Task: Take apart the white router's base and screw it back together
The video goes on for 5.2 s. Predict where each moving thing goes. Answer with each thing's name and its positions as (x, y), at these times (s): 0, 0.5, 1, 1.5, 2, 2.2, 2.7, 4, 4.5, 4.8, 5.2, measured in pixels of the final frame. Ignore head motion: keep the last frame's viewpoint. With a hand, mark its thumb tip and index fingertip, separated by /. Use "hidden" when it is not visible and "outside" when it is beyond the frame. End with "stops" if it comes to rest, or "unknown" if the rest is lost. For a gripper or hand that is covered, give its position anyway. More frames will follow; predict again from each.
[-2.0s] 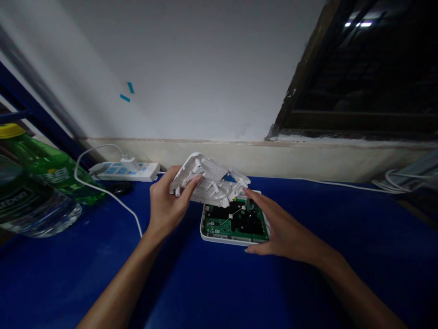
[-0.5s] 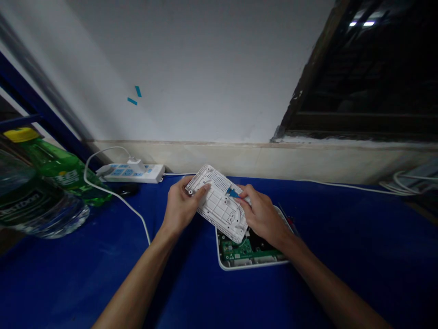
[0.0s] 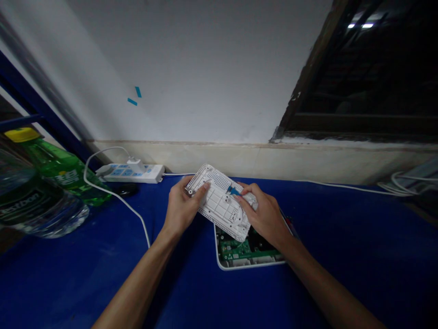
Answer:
white router base cover: (220, 202) (223, 203) (222, 201) (222, 202) (220, 203) (215, 196) (210, 182) (331, 211) (336, 209) stops
white router housing: (251, 245) (251, 245) (251, 245) (251, 245) (251, 245) (251, 245) (251, 245) (254, 219) stops
green circuit board: (250, 245) (250, 245) (250, 245) (250, 245) (250, 245) (250, 245) (250, 245) (259, 220) (255, 219) (251, 220) (251, 220)
small red and clear screwdriver: hidden hidden hidden hidden hidden hidden hidden (302, 232) (296, 225) (299, 221) (274, 213)
blue fiber connector: (237, 193) (239, 192) (239, 193) (240, 191) (239, 195) (239, 196) (265, 206) hidden (259, 239) stops
left hand: (210, 183)/(206, 178) (213, 184)/(207, 181) (212, 183)/(207, 178) (213, 184)/(208, 181) (211, 184)/(207, 179) (207, 181)/(202, 174) (195, 173)/(188, 169) (282, 254)/(270, 199) (266, 255)/(264, 223) (255, 234)/(257, 222) (245, 214)/(248, 199)
right hand: (237, 197)/(238, 194) (240, 195)/(241, 196) (241, 196)/(241, 195) (242, 194)/(241, 194) (240, 199)/(241, 199) (241, 199)/(241, 199) (265, 206)/(265, 202) (336, 197)/(336, 192) (295, 231)/(300, 229) (294, 225)/(301, 224) (278, 225)/(272, 213)

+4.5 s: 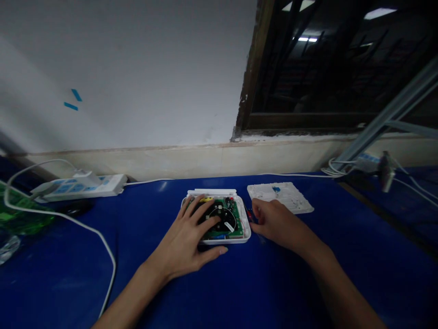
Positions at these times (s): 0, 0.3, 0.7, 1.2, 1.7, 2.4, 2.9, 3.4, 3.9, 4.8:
white router housing: (216, 218) (203, 221) stops
small red and clear screwdriver: (251, 217) (251, 213) (225, 210) (213, 219) (262, 217) (266, 229) (266, 233) (253, 233) (250, 243) (250, 243)
left hand: (224, 251)/(223, 220) (212, 233)/(216, 220) (202, 215)/(205, 199) (204, 219)/(205, 218) (215, 246)/(210, 209) (214, 244)/(212, 207) (209, 232)/(210, 203) (208, 232)/(210, 203) (209, 236)/(209, 201) (209, 240)/(201, 195)
right hand: (253, 223)/(256, 220) (251, 217)/(255, 215) (231, 220)/(228, 209) (225, 222)/(221, 213) (257, 220)/(252, 220) (260, 231)/(254, 231) (266, 235)/(261, 232) (251, 226)/(249, 225) (231, 207)/(230, 203) (230, 201)/(229, 205)

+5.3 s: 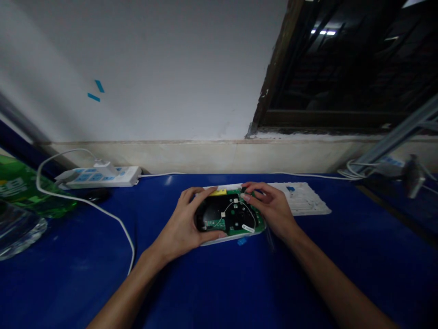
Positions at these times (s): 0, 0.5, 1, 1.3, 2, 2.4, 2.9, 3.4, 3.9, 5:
green circuit board: (229, 213) (220, 204) (220, 199) (224, 195) (218, 215) (223, 211) (223, 205) (219, 208) (222, 210) (221, 212)
left hand: (223, 231)/(217, 188) (209, 199)/(201, 182) (203, 196)/(205, 187) (191, 184)/(204, 184) (198, 197)/(204, 184) (193, 185)/(207, 185) (210, 202)/(205, 191) (206, 197)/(203, 191) (207, 198)/(204, 191) (202, 198)/(200, 186)
right hand: (243, 197)/(247, 193) (243, 200)/(245, 177) (240, 215)/(246, 197) (237, 211)/(247, 202) (243, 221)/(229, 199) (244, 220)/(231, 204) (238, 204)/(241, 191) (243, 200)/(241, 191) (244, 200)/(241, 195) (241, 199)/(237, 196)

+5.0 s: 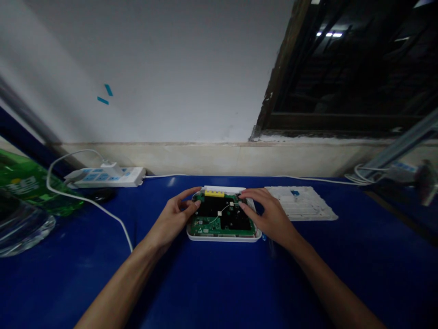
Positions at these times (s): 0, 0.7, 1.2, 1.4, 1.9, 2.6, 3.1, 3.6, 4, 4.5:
white router housing: (224, 217) (224, 217) (224, 217) (224, 217) (227, 224) (227, 224) (228, 223) (227, 224) (230, 222) (228, 227)
green circuit board: (223, 215) (224, 218) (225, 220) (226, 221) (226, 224) (226, 224) (226, 224) (226, 224) (231, 223) (226, 228)
left hand: (205, 200)/(203, 188) (192, 193)/(190, 185) (196, 201)/(201, 202) (198, 204)/(201, 204) (202, 207)/(202, 207) (207, 236)/(208, 201) (209, 235)/(208, 201) (208, 232)/(209, 196) (234, 236)/(242, 222) (241, 249)/(249, 232)
right hand: (244, 202)/(240, 199) (242, 202)/(241, 206) (242, 203)/(240, 207) (243, 204)/(240, 207) (242, 206)/(242, 210) (241, 210)/(240, 210) (242, 208)/(242, 207) (244, 208)/(244, 204) (278, 192)/(280, 191) (279, 195)/(282, 196)

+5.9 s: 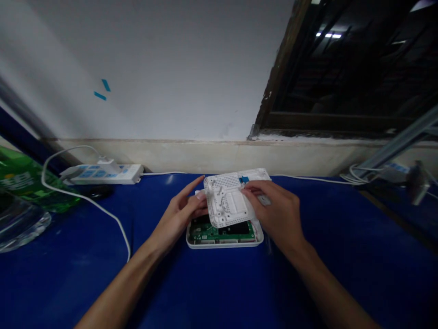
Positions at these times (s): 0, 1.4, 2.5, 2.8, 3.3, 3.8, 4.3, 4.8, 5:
white router base cover: (236, 197) (199, 190) (199, 192) (193, 188) (203, 197) (210, 205) (213, 208) stops
blue fiber connector: hidden (260, 223) (250, 188) (261, 186) (253, 195) (237, 201) (234, 198) stops
left hand: (206, 193)/(206, 178) (178, 184)/(177, 171) (178, 184)/(176, 171) (172, 182)/(169, 169) (182, 186)/(180, 173) (189, 188)/(188, 175) (191, 191)/(191, 177) (195, 191)/(193, 178) (196, 191)/(196, 179)
right hand: (247, 190)/(244, 189) (252, 203)/(248, 203) (253, 196)/(252, 189) (257, 193)/(255, 182) (249, 201)/(256, 198) (244, 205)/(240, 204) (243, 203)/(236, 199) (241, 202)/(232, 198) (241, 201)/(233, 198)

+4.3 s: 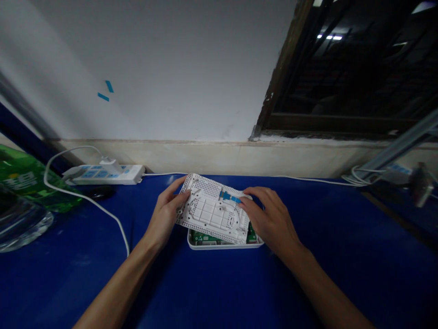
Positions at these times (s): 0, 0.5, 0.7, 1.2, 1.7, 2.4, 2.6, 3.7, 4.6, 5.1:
white router base cover: (214, 208) (215, 209) (215, 209) (216, 208) (216, 205) (215, 210) (216, 211) (239, 190) (224, 218) (224, 220)
left hand: (193, 191)/(192, 178) (196, 192)/(195, 178) (198, 191)/(197, 179) (200, 189)/(202, 177) (204, 198)/(192, 172) (204, 201)/(196, 173) (204, 202)/(196, 173) (192, 188)/(209, 185) (207, 201)/(199, 178) (214, 235)/(218, 197)
right hand: (244, 204)/(237, 200) (242, 203)/(234, 199) (242, 202)/(234, 199) (239, 205)/(233, 203) (241, 199)/(237, 200) (239, 205)/(234, 205) (239, 205)/(234, 204) (243, 203)/(245, 193) (241, 243)/(234, 195) (239, 245)/(233, 203)

